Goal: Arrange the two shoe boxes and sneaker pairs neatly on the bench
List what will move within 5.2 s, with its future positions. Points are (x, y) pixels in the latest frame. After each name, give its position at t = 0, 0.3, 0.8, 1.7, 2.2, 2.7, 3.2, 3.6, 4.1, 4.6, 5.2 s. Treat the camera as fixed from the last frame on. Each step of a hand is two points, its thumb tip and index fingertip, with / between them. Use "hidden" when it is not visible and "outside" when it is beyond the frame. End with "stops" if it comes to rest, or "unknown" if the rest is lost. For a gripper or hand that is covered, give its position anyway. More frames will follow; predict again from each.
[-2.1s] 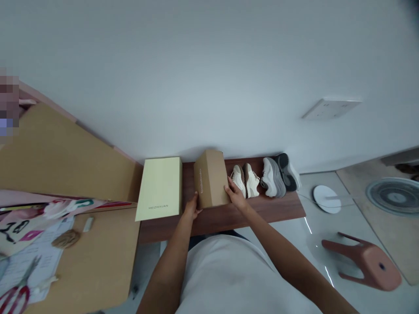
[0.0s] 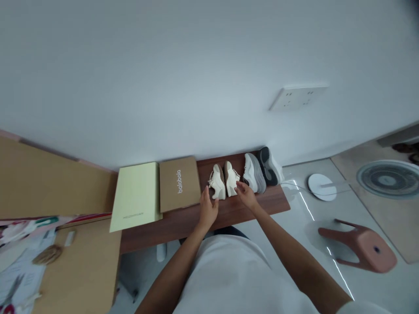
small cream child's sneaker: (217, 181) (217, 182) (217, 182) (211, 173) (212, 173) (211, 174) stops
small cream child's sneaker: (232, 179) (232, 179) (231, 179) (227, 171) (226, 171) stops
large white-grey sneaker: (254, 174) (254, 174) (254, 174) (254, 174) (254, 174) (254, 174) (253, 172) (251, 174) (253, 173) (252, 169) (246, 167)
left hand: (216, 199)/(208, 187) (220, 200)/(214, 189) (219, 200)/(217, 194) (217, 190)/(218, 182) (216, 189)/(218, 184) (217, 190)/(218, 184) (248, 188)/(249, 180) (249, 191)/(246, 183) (254, 192)/(251, 189) (260, 188)/(258, 185) (258, 185)/(256, 182)
right hand: (235, 188)/(235, 183) (236, 191)/(236, 184) (234, 196)/(234, 192) (230, 187)/(228, 185) (229, 187)/(227, 187) (228, 187)/(226, 186) (258, 175)/(256, 173) (283, 176)/(283, 174) (276, 176)/(280, 179) (276, 177)/(277, 174) (267, 177)/(267, 176)

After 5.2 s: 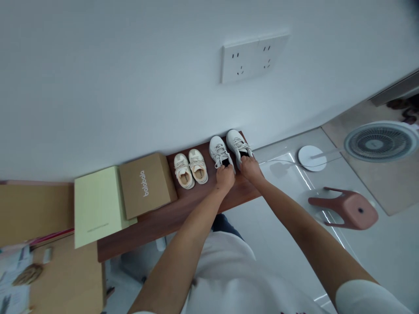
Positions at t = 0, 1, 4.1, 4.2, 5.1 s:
brown balabala shoe box: (145, 185) (145, 185) (154, 181) (142, 185) (150, 182)
left hand: (232, 174)/(231, 171) (224, 188)/(226, 184) unknown
right hand: (241, 164)/(242, 163) (237, 171)/(237, 167) (160, 195)/(174, 181) unknown

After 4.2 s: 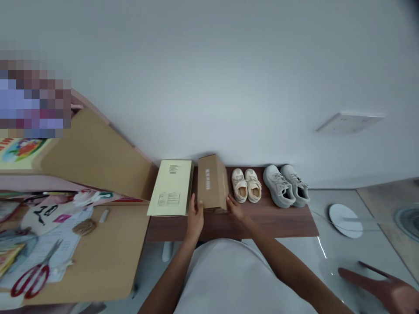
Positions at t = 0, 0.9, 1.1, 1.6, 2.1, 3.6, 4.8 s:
small cream child's sneaker: (253, 185) (253, 185) (253, 184) (257, 184) (259, 185) stops
left hand: (201, 203)/(197, 195) (208, 206)/(209, 194) (242, 203)/(240, 192) (245, 196)/(243, 196) (245, 200)/(241, 199) (282, 202)/(273, 197) (158, 229)/(161, 224)

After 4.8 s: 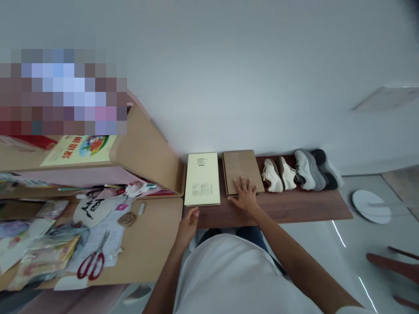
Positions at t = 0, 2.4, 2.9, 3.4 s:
left hand: (199, 213)/(199, 209) (194, 183)/(191, 182) unknown

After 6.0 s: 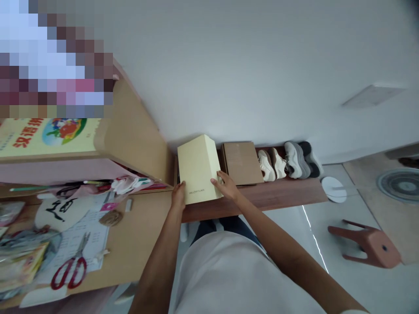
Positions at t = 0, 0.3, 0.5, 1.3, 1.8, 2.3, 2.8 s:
left hand: (185, 181)/(186, 183) (181, 182)/(181, 183) (182, 182)/(181, 181) (184, 181)/(183, 178) (185, 181)/(183, 178) (190, 175)/(178, 171) (231, 172)/(220, 169)
right hand: (211, 181)/(215, 173) (212, 181)/(212, 176) (211, 181)/(212, 178) (211, 181)/(212, 179) (211, 180)/(211, 178) (228, 175)/(226, 171) (256, 166)/(254, 163)

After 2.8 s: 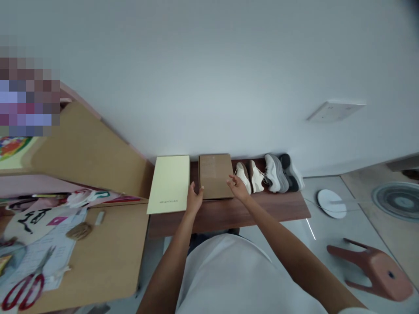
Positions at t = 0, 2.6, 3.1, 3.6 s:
left hand: (201, 187)/(194, 182) (203, 183)/(206, 184) unknown

